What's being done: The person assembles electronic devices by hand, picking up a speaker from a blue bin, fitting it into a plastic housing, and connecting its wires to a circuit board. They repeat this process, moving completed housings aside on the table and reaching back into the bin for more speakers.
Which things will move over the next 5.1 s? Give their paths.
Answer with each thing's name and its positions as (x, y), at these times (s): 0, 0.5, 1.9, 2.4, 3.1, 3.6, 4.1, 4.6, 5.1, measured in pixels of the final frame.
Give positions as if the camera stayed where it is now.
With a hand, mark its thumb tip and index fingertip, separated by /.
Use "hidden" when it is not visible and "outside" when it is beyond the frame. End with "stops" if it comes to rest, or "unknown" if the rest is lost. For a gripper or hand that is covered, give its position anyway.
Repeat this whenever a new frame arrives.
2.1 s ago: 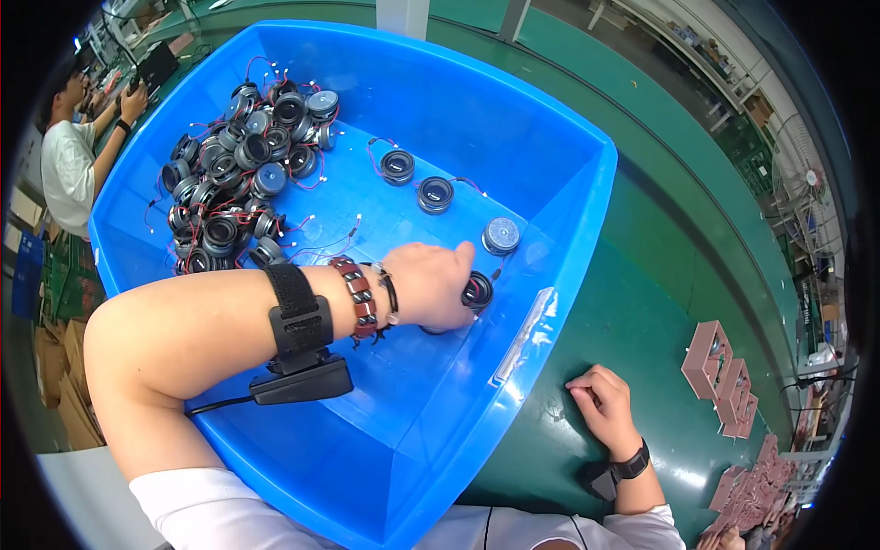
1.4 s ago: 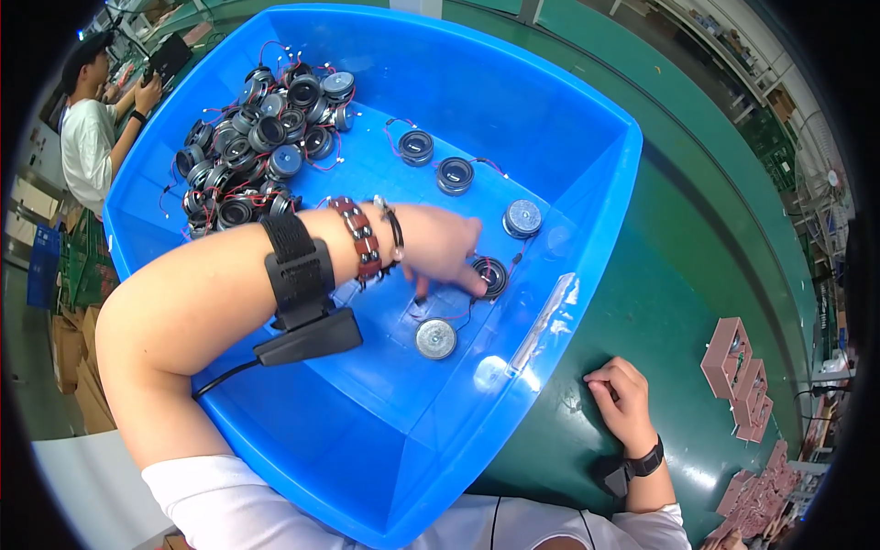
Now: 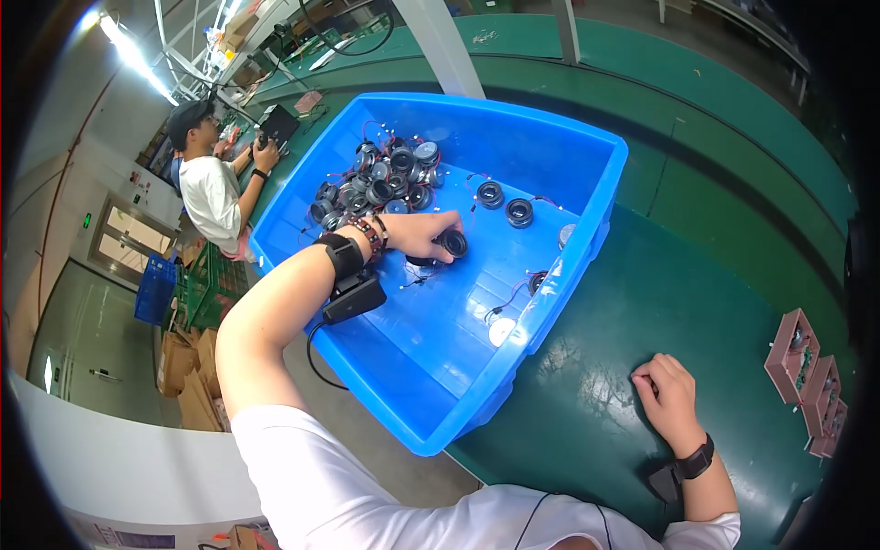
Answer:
round black speaker with wires: (451, 243) (492, 248) (522, 263) stops
round black speaker with wires: hidden hidden (432, 253) (444, 244) (481, 244) (489, 246) stops
left hand: (448, 267)/(456, 237) (481, 263)/(496, 235) (446, 258)/(439, 243) (437, 240)/(452, 235) (477, 259)/(494, 237) (489, 265)/(509, 246) (484, 242)/(492, 232) (415, 251)/(436, 227) (430, 256)/(438, 222)

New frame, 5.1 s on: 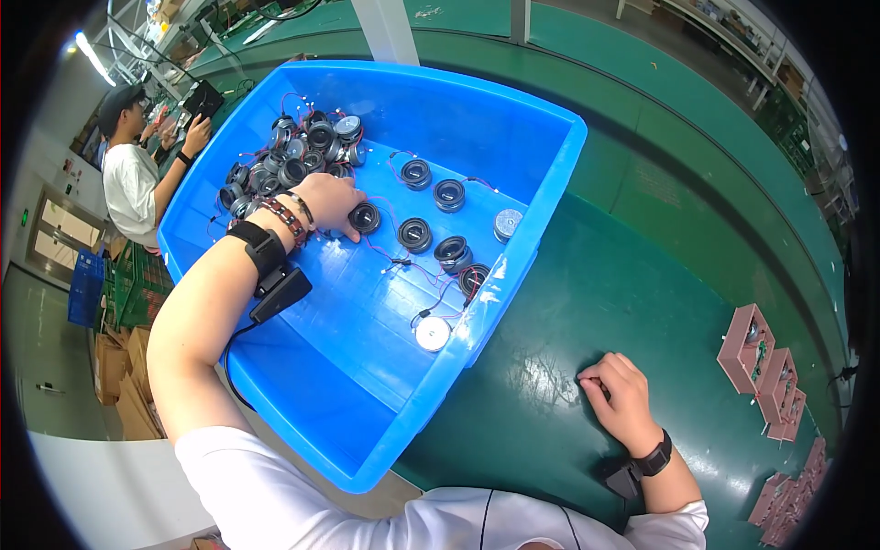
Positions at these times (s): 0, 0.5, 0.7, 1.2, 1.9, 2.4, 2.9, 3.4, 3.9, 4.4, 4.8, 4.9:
round black speaker with wires: (364, 217) (359, 228) (369, 241) stops
round black speaker with wires: hidden hidden hidden hidden (368, 344) (323, 326) (286, 309) (292, 320) (314, 318) (313, 316) (323, 316) (327, 323)
left hand: (348, 244)/(357, 205) (336, 227)/(347, 203) (329, 229)/(338, 208) (304, 202)/(317, 174) (359, 348)/(385, 353) (342, 313)/(342, 299) (283, 167)/(282, 174) (297, 321)/(272, 308) (314, 323)/(309, 314) (304, 316)/(305, 303) (308, 313)/(309, 311) (311, 313)/(317, 310)

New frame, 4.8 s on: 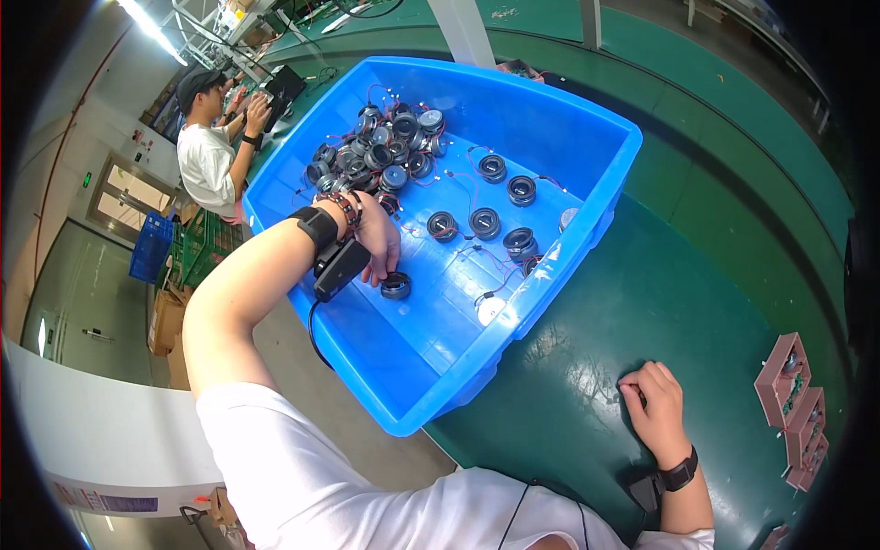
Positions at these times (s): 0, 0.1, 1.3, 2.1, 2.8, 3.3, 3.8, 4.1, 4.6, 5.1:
round black speaker with wires: (396, 286) (399, 292) (427, 321) (427, 321) (427, 321) (427, 321) (427, 321) (427, 321) hidden hidden
round black speaker with wires: hidden hidden hidden (378, 135) (178, 241) (603, 372) (597, 372) (587, 370) (611, 425) (610, 468)
pink plastic housing with circuit board: (518, 70) (518, 70) (518, 70) (518, 70) (518, 70) (674, 156) (699, 170) (712, 279) (652, 478) (646, 483)
left hand: (381, 284)/(382, 283) (384, 284)/(389, 284) (393, 168)/(404, 157) (384, 156)/(371, 130) (242, 253)/(183, 194) (612, 376)/(606, 359) (610, 365)/(613, 354) (587, 349)/(607, 338) (608, 449)/(642, 393) (611, 477)/(652, 441)

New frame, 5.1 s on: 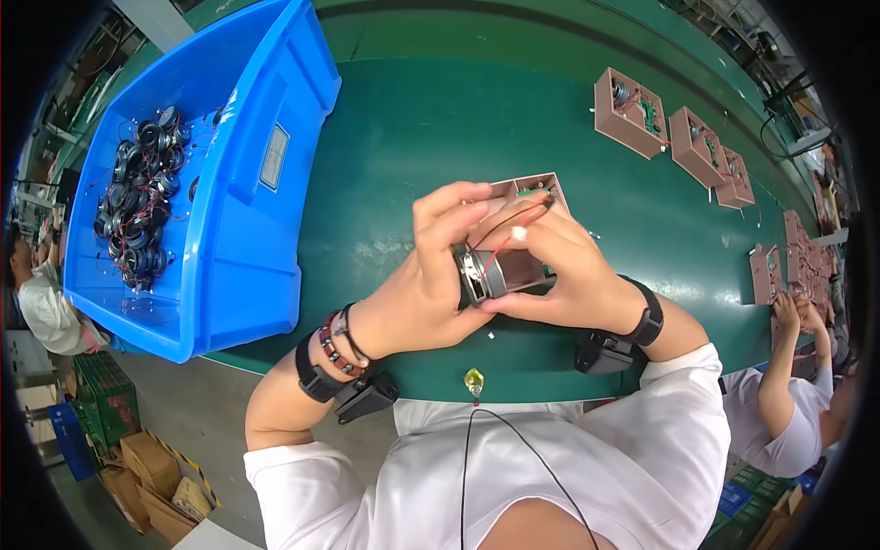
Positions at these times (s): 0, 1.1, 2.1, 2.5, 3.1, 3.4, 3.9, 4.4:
round black speaker with wires: (480, 274) (491, 232) (487, 228) (484, 232) (490, 228) (490, 218) stops
pink plastic housing with circuit board: (516, 236) (516, 264) (519, 266) (514, 275) (512, 263) (507, 256) (501, 259) (504, 262)
left hand: (500, 288)/(481, 195) (485, 290)/(462, 193) (486, 289)/(476, 214) (473, 286)/(481, 241) (462, 260)/(478, 225) (487, 211)/(484, 169) (520, 205)/(513, 196) (510, 213)/(507, 196)
right hand: (492, 295)/(484, 236) (496, 267)/(502, 218) (494, 268)/(499, 223) (491, 270)/(499, 228) (528, 161)/(509, 150) (532, 176)/(510, 163) (541, 186)/(532, 171) (533, 199)/(534, 193)

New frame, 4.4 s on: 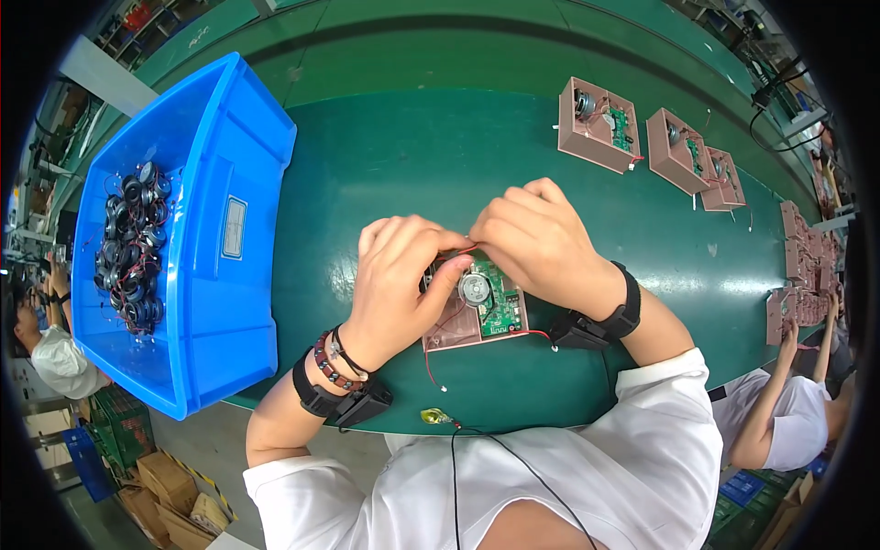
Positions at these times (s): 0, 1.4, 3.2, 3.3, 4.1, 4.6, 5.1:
left hand: (460, 261)/(456, 245) (433, 264)/(423, 232) (443, 265)/(436, 234) (451, 267)/(446, 241) (447, 260)/(445, 258) (447, 259)/(449, 256) (415, 228)/(415, 216)
right hand: (486, 242)/(483, 239) (489, 261)/(491, 251) (485, 250)/(486, 237) (478, 262)/(481, 244) (479, 259)/(483, 252) (475, 258)/(477, 255) (480, 339)/(485, 327)

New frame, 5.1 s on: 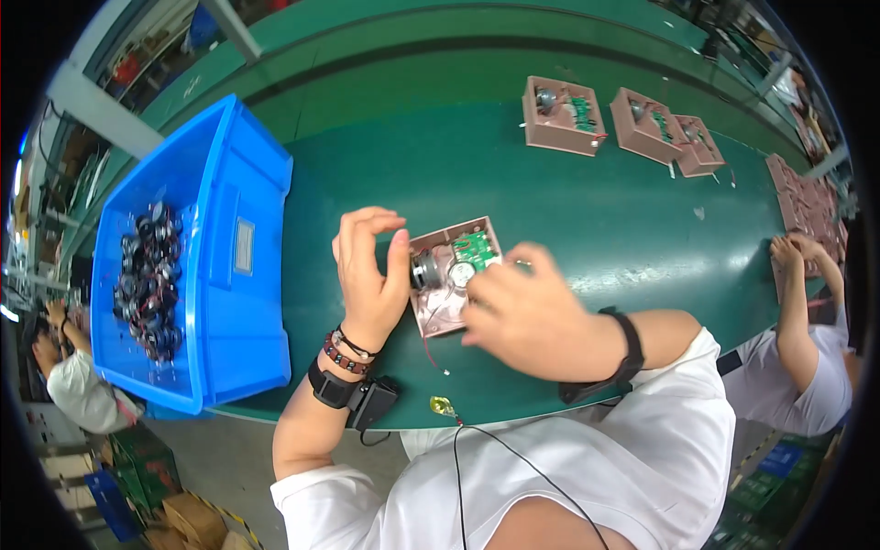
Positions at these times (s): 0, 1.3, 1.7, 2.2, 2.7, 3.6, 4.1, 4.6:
round black speaker with wires: (426, 271) (679, 198) (682, 200) stops
pink plastic housing with circuit board: (458, 275) (685, 212) (691, 215) stops
left hand: (401, 237)/(399, 226) (448, 306)/(450, 289) (455, 326)/(461, 314) (430, 327)/(441, 331) (422, 326)/(435, 325) (438, 327)/(455, 329) unknown
right hand: (474, 329)/(476, 315) (702, 242)/(699, 236) (690, 211)/(687, 198) (465, 217)/(463, 211) (454, 258)/(456, 253) (469, 246)/(468, 242) (477, 245)/(476, 241) (480, 257)/(479, 254)

